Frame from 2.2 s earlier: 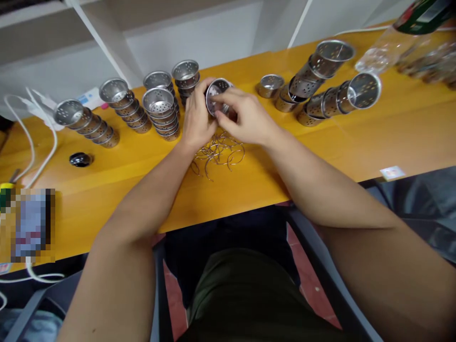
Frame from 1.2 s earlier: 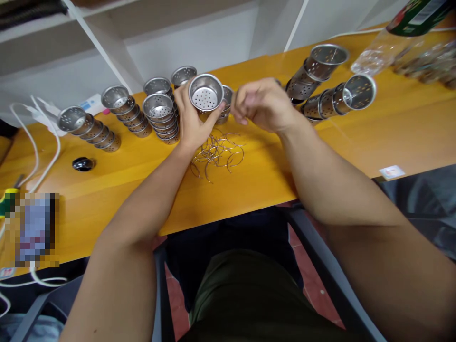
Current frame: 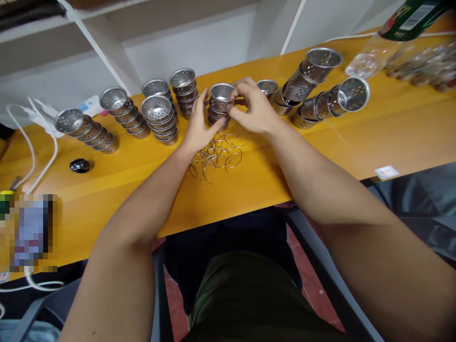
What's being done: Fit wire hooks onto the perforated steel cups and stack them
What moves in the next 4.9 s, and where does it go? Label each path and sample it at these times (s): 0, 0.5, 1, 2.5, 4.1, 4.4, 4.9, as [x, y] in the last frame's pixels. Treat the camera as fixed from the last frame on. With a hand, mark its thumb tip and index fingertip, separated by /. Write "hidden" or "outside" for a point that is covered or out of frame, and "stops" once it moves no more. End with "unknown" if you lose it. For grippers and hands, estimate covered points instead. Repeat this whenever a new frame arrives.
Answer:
perforated steel cup: [222, 96] [222, 97] [220, 97] [220, 78] stops
perforated steel cup: [267, 88] [267, 88] [267, 88] hidden [210, 109] [211, 105] [240, 55]
short stack of perforated steel cups: [219, 115] [219, 116] [218, 117] [222, 97] stops
left hand: [222, 118]/[206, 84] [221, 119]/[213, 90] [218, 121]/[213, 95] [212, 123]/[214, 119] [220, 119]/[205, 94] [220, 116]/[205, 93] [222, 117]/[210, 92]
right hand: [220, 110]/[227, 105] [215, 120]/[212, 106] [213, 119]/[214, 114] unknown

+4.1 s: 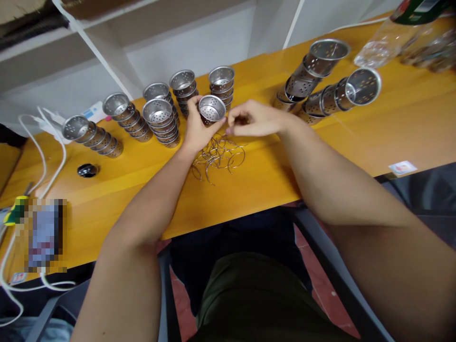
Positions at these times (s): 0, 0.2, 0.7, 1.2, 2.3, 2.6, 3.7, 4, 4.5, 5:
perforated steel cup: [222, 79] [222, 79] [222, 79] [222, 79] [219, 95] [218, 99] [222, 98] [219, 85] hidden hidden
perforated steel cup: [212, 110] [212, 106] [239, 54] [230, 56] [219, 83] [220, 86] [220, 88] [218, 74] stops
short stack of perforated steel cups: [224, 96] [224, 96] [224, 96] [224, 96] [218, 110] [219, 114] [220, 112] [219, 103] stops
perforated steel cup: [326, 56] [326, 56] [326, 56] [326, 56] [326, 56] [326, 56] [326, 56] [326, 56] [322, 53] [318, 51]
left hand: [222, 119]/[205, 95] [222, 117]/[206, 95] [224, 118]/[211, 93] [224, 123]/[208, 95] [224, 122]/[202, 88] [226, 116]/[205, 74] [226, 120]/[207, 79] [224, 123]/[205, 85] [220, 128]/[222, 115] [223, 128]/[224, 116]

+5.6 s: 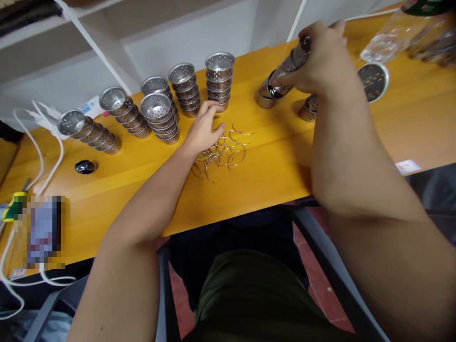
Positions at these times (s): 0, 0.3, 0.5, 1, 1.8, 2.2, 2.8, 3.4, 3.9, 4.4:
perforated steel cup: [305, 49] [296, 49] [303, 32] [224, 101] [220, 103] [221, 105] [220, 106] [221, 105] [218, 101] [245, 101]
perforated steel cup: [294, 61] [285, 60] [288, 49] [216, 108] [212, 113] [212, 114] [211, 114] [211, 115] [209, 112] [212, 111]
perforated steel cup: [283, 75] [274, 74] [276, 62] [211, 116] [207, 119] stops
left hand: [220, 126]/[224, 112] [221, 126]/[223, 112] [222, 125]/[224, 111] [228, 125]/[214, 96] [227, 122]/[217, 88] [231, 123]/[220, 91] [229, 127]/[221, 90] [229, 127]/[221, 90] [226, 121]/[213, 88] [226, 125]/[206, 87]
right hand: [275, 96]/[299, 39] [269, 88]/[289, 34] [272, 78]/[300, 13] [213, 126]/[204, 89] [223, 120]/[227, 109] [226, 122]/[229, 110] [232, 123]/[229, 108] [250, 124]/[249, 114] [234, 128]/[226, 103] [240, 117]/[240, 97]

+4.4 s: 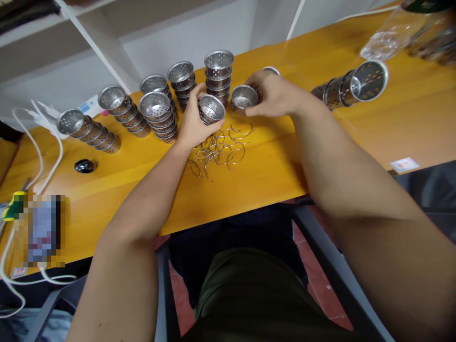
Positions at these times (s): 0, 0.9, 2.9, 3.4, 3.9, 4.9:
perforated steel cup: [244, 99] [236, 115] [236, 115] [236, 115] hidden hidden
perforated steel cup: [211, 109] [216, 107] hidden [238, 102] hidden [236, 112]
perforated steel cup: [206, 120] [209, 116] [205, 114] [211, 115] [214, 116] [208, 109]
left hand: [225, 124]/[205, 85] [226, 124]/[217, 97] [225, 116]/[210, 92] [229, 124]/[208, 85] [230, 126]/[218, 88] [224, 115]/[204, 80]
right hand: [239, 116]/[239, 96] [218, 123]/[212, 111] unknown

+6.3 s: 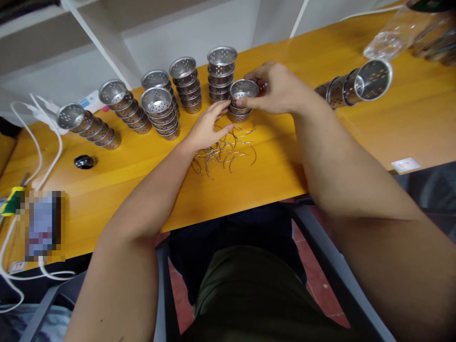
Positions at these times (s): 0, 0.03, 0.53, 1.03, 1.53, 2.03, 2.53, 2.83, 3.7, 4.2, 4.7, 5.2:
perforated steel cup: hidden hidden hidden [270, 78] [269, 42] [221, 99] [224, 97] [208, 90] [242, 80] [242, 85] stops
perforated steel cup: [264, 91] [264, 91] [264, 91] [264, 91] [264, 91] [264, 91] [264, 91] [264, 91] [264, 91] [264, 91] [268, 92] [250, 46]
left hand: [230, 127]/[232, 103] [230, 127]/[232, 103] [230, 128]/[232, 103] [223, 119]/[226, 103] [228, 109]/[207, 64] [229, 118]/[221, 80] [231, 117]/[217, 77] [216, 103]/[192, 65] [230, 118]/[224, 81] [231, 123]/[234, 94] [229, 119]/[228, 93] [214, 104]/[204, 69]
right hand: [238, 106]/[233, 96] [237, 105]/[235, 96] [234, 111]/[241, 95] [268, 100]/[267, 97] [252, 80]/[265, 74] [228, 118]/[238, 117] [240, 92]/[248, 98] [232, 149]/[231, 146] [239, 94]/[247, 96] [238, 102]/[249, 103] [269, 107]/[269, 103] [246, 65]/[254, 85]

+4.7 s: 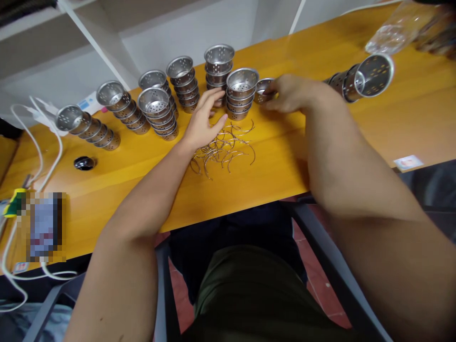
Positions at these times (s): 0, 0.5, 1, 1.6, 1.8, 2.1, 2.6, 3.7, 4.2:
perforated steel cup: [242, 84] [242, 84] [242, 84] [242, 84] [242, 84] [242, 84] [242, 84] [246, 73] [246, 71]
perforated steel cup: [265, 91] [243, 46] [212, 97] [197, 90] [207, 92] [215, 79] [245, 69] [251, 54] [251, 54]
left hand: [227, 119]/[226, 92] [211, 104]/[201, 69] [201, 101]/[210, 85] [199, 93]/[189, 77] [210, 99]/[194, 78] [211, 98]/[206, 67] [225, 115]/[222, 93] [229, 119]/[226, 100] [229, 120]/[226, 100]
right hand: [267, 106]/[267, 101] [242, 65]/[251, 84] [219, 114]/[227, 116] [229, 153]/[224, 149] [219, 122]/[221, 115] [223, 104]/[223, 98] [240, 84]/[242, 94] [246, 79]/[252, 46] [251, 70]/[251, 46]

